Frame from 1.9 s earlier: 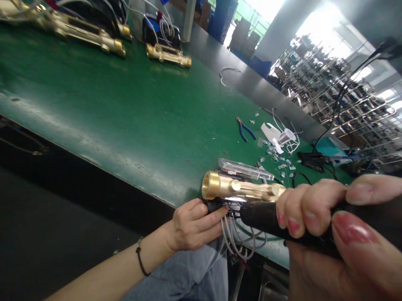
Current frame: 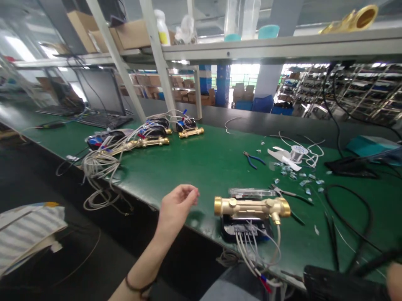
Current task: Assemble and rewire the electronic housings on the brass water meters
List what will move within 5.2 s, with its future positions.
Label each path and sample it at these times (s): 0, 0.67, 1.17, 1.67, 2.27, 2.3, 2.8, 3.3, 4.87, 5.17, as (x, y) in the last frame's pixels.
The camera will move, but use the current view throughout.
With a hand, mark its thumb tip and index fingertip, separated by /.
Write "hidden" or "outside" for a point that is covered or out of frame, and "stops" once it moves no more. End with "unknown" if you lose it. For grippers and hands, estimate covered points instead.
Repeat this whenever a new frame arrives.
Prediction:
black electric screwdriver: hidden hidden hidden hidden (281, 233) (281, 233) (271, 230) (257, 219) (378, 208) (382, 214)
brass water meter with black housing: (249, 217) (249, 217) (249, 217) (254, 218) (257, 217) (257, 217) (260, 217) (262, 217) (244, 221) (244, 218)
left hand: (201, 190)/(200, 194) (238, 230)/(240, 229) (241, 232)/(243, 233) (250, 200)/(246, 200) (263, 210)/(247, 205) (264, 211)/(247, 204) (264, 213)/(249, 200) (263, 213)/(253, 195) unknown

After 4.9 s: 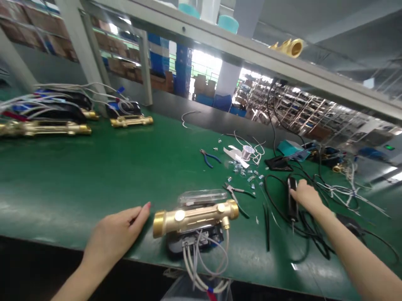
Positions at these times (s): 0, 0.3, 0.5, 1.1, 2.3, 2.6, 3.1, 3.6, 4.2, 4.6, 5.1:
brass water meter with black housing: (196, 227) (195, 225) (195, 221) (220, 208) (207, 221) (207, 222) (203, 268) (203, 268) (203, 268) (200, 239) (199, 230)
clear plastic cover with display board: (202, 197) (202, 197) (202, 197) (146, 235) (175, 196) (178, 189) (206, 237) (208, 242) (218, 244) (254, 250) (234, 270)
right hand: (284, 178)/(286, 177) (216, 213)/(214, 204) (196, 226)/(190, 217) (229, 228)/(226, 217) (235, 224)/(223, 216) (233, 224)/(223, 217) (222, 269)/(240, 230) (221, 273)/(254, 223) (231, 263)/(225, 238) (240, 260)/(247, 233) outside/(234, 284)

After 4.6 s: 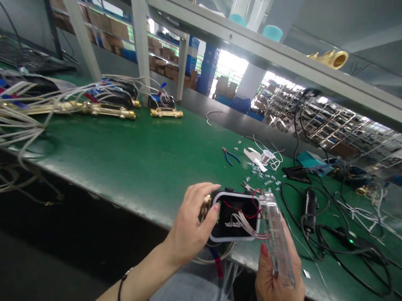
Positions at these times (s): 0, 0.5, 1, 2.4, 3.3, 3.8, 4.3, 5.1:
brass water meter with black housing: (234, 216) (232, 210) (234, 207) (226, 201) (228, 207) (228, 206) (227, 206) (238, 184)
clear plastic cover with display board: (276, 238) (257, 251) hidden (258, 235) (257, 245) (257, 244) (253, 233) (241, 160)
left hand: (215, 204)/(218, 188) (226, 205)/(230, 188) (242, 207)/(244, 214) (233, 204)/(231, 206) (236, 222)/(237, 205) (238, 222)/(237, 205) (238, 210)/(235, 195) (226, 198)/(230, 148)
right hand: (265, 242)/(277, 218) (273, 277)/(263, 256) unknown

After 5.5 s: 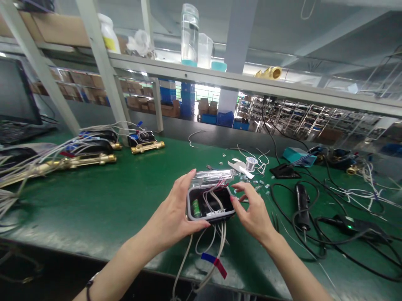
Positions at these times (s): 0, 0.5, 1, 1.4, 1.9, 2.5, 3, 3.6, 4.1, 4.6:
brass water meter with black housing: (210, 204) (212, 204) (211, 204) (211, 203) (211, 204) (210, 205) (212, 204) (212, 208) (210, 209) (207, 211)
clear plastic cover with display board: (212, 177) (213, 178) (213, 178) (213, 178) (213, 179) (211, 180) (211, 180) (212, 189) (209, 193) (207, 197)
left hand: (205, 221)/(195, 173) (204, 219)/(195, 173) (206, 218)/(195, 172) (205, 218)/(195, 172) (205, 219)/(196, 173) (206, 221)/(196, 173) (204, 229)/(196, 173) (199, 224)/(198, 190) (199, 220)/(200, 202) (181, 222)/(179, 216)
right hand: (235, 197)/(232, 188) (230, 189)/(225, 189) (224, 187)/(233, 182) (229, 194)/(233, 182) (222, 195)/(228, 176) (246, 200)/(234, 166) (227, 213)/(230, 172) (232, 208)/(228, 185) (229, 209)/(222, 192) (225, 216)/(220, 200)

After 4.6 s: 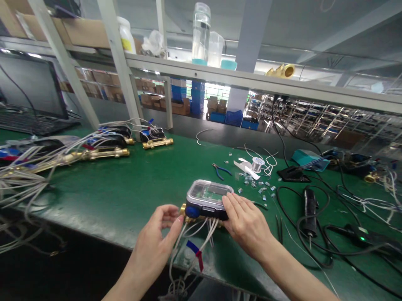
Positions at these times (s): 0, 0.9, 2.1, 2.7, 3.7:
brass water meter with black housing: (209, 207) (177, 245) (174, 248) (178, 245) (179, 253)
clear plastic cover with display board: (210, 194) (184, 252) (179, 268) (182, 265) (185, 264)
left hand: (185, 216)/(183, 210) (175, 244)/(167, 240) (159, 218)/(167, 232) (160, 219)/(168, 232) (158, 247)/(165, 244)
right hand: (226, 214)/(222, 198) (221, 211)/(212, 208) (181, 214)/(184, 229) (185, 212)/(188, 225) (184, 210)/(190, 228)

